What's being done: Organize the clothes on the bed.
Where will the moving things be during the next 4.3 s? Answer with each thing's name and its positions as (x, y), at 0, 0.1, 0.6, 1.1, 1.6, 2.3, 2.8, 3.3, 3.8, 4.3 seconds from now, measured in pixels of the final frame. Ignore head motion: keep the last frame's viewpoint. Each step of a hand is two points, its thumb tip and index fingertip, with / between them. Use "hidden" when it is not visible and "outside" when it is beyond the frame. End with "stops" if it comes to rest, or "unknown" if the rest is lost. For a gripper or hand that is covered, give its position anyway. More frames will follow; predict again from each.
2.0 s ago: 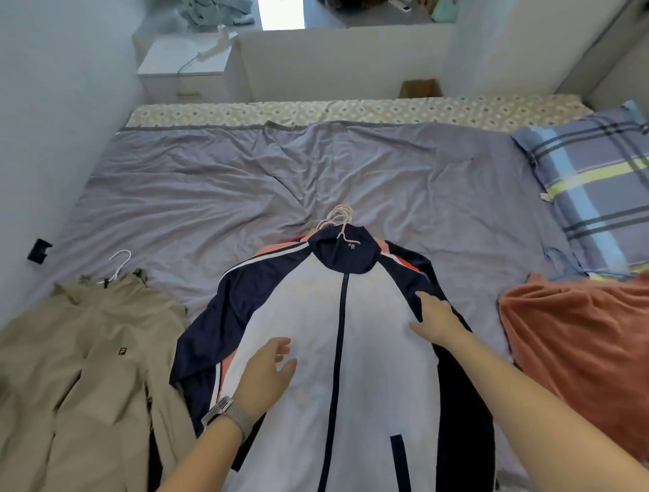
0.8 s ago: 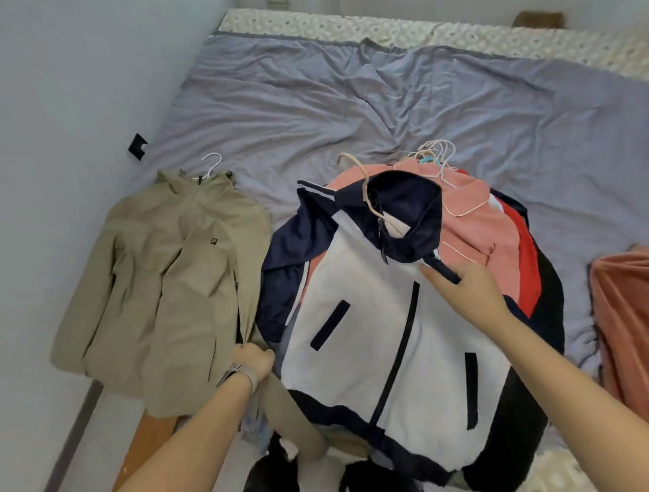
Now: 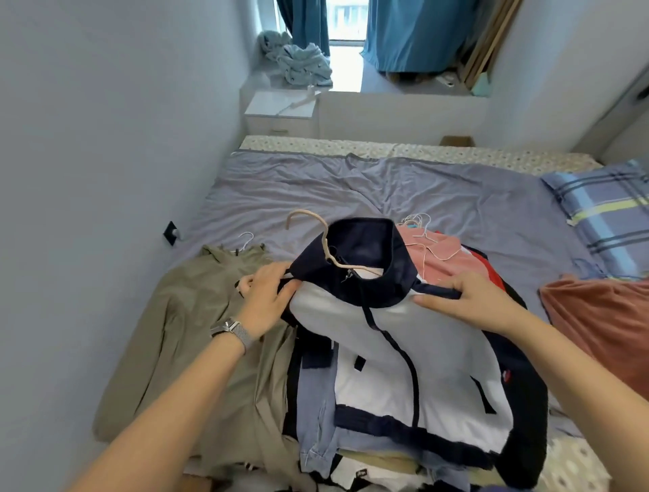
white and navy track jacket: (396, 345) (393, 357) outside outside (108, 362) (221, 309) (228, 322) stops
left hand: (296, 278)/(303, 270) (282, 286)/(282, 301) outside outside outside (143, 270)/(147, 265) (155, 289)/(158, 279) (205, 358)/(211, 335) (312, 358)/(313, 337) (447, 303)/(436, 293)
right hand: (416, 300)/(456, 311) (420, 302)/(463, 314) (270, 410)/(347, 397) outside/(65, 444) (122, 311)/(172, 306) (251, 249)/(249, 238) (249, 291)/(251, 280) (326, 346)/(326, 324) (431, 371)/(430, 348) (501, 316)/(496, 300)

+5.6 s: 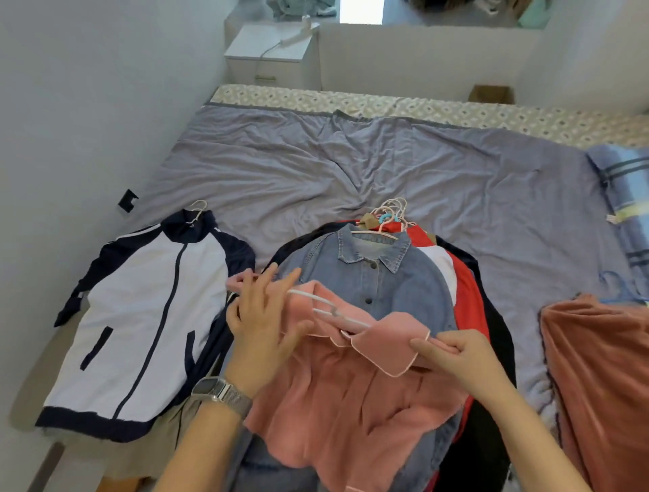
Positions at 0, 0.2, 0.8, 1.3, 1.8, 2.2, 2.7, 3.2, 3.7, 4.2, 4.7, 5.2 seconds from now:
pink pajama shirt: (350, 385) (338, 396) (287, 474) outside outside outside outside (60, 350) (146, 338) (142, 331) stops
left hand: (310, 315)/(300, 274) (283, 368)/(292, 363) outside unknown
right hand: (410, 343)/(462, 358) (410, 418)/(469, 441) outside unknown

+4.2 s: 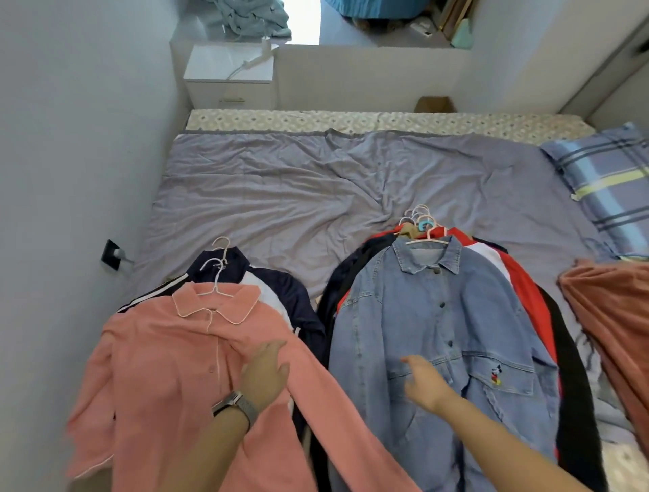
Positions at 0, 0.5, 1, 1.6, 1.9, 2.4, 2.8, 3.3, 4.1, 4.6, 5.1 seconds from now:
blue denim jacket: (446, 355) (446, 355) (446, 355) (442, 345) (484, 372) (609, 476) outside outside outside outside outside
left hand: (285, 365)/(284, 343) (477, 338)/(458, 317) (446, 319)/(425, 299) (448, 309)/(431, 290) (495, 288)/(481, 267) outside outside unknown
right hand: (409, 380)/(403, 360) (556, 339)/(536, 327) (493, 282)/(492, 266) (480, 271)/(504, 287) (576, 303)/(573, 324) outside outside unknown

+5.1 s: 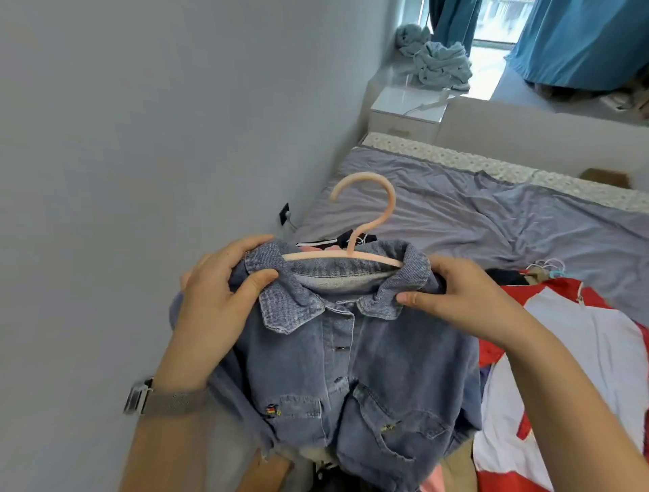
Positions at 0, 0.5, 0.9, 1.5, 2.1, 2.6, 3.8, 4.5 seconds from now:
blue denim jacket: (340, 360) (338, 322) (339, 330) stops
red and white track jacket: (578, 360) (578, 360) (578, 360) (578, 360) (578, 360) (566, 373) outside outside
left hand: (271, 267)/(275, 233) (306, 222)/(315, 221) (358, 285)/(359, 267) (593, 390)/(574, 361) (554, 357)/(539, 337) (544, 367)/(531, 351) outside outside
right hand: (397, 300)/(394, 283) (383, 247)/(387, 235) (423, 325)/(425, 305) outside (643, 361)/outside (600, 312)/(614, 318) outside outside

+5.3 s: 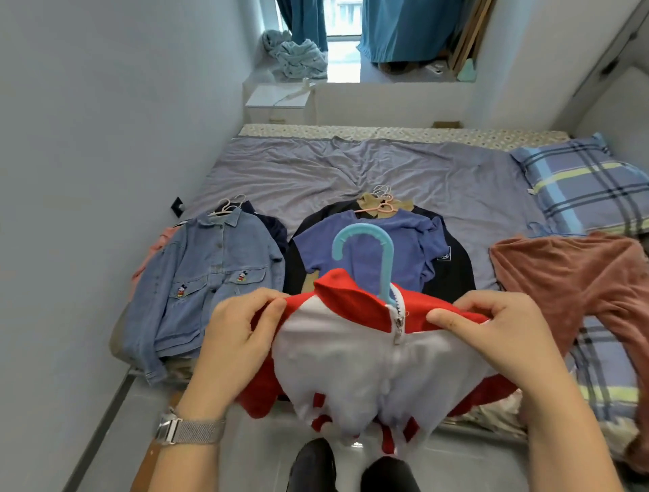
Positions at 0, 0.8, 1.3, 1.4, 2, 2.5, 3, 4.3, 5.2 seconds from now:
red and white track jacket: (365, 360) (200, 338) (147, 247) (152, 245) (212, 272) stops
purple-blue T-shirt: (380, 249) (380, 249) (380, 249) (380, 249) (380, 249) (380, 249) (380, 249) (381, 221) (278, 276)
left hand: (289, 299)/(302, 303) (132, 270)/(141, 275) (46, 206)/(32, 192) (65, 221)/(56, 208) (157, 246)/(160, 235) (278, 239)/(283, 235) (350, 226)/(349, 223) (321, 192)/(323, 182) (210, 223)/(229, 229)
right hand: (426, 316)/(433, 315) (225, 280)/(227, 277) (138, 172)/(160, 178) (156, 176)/(166, 178) (246, 251)/(230, 225) (397, 270)/(401, 264) (429, 239)/(438, 226) (429, 188)/(440, 217) (383, 247)/(406, 265)

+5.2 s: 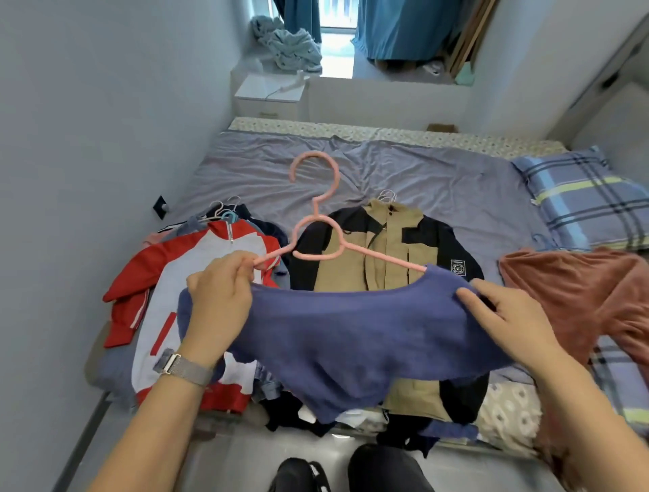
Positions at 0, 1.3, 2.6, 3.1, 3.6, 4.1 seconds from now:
purple-blue T-shirt: (345, 340) (234, 409) (136, 308) (199, 300) (190, 295) (190, 295)
left hand: (243, 262)/(265, 267) (64, 381)/(109, 391) (75, 201)/(89, 199) (121, 248)/(125, 239) (206, 243)/(212, 239) (358, 268)/(367, 257)
right hand: (459, 294)/(476, 311) (362, 279)/(355, 285) (190, 205)/(188, 212) (218, 212)/(227, 204) (282, 253)/(287, 241) (440, 285)/(447, 274)

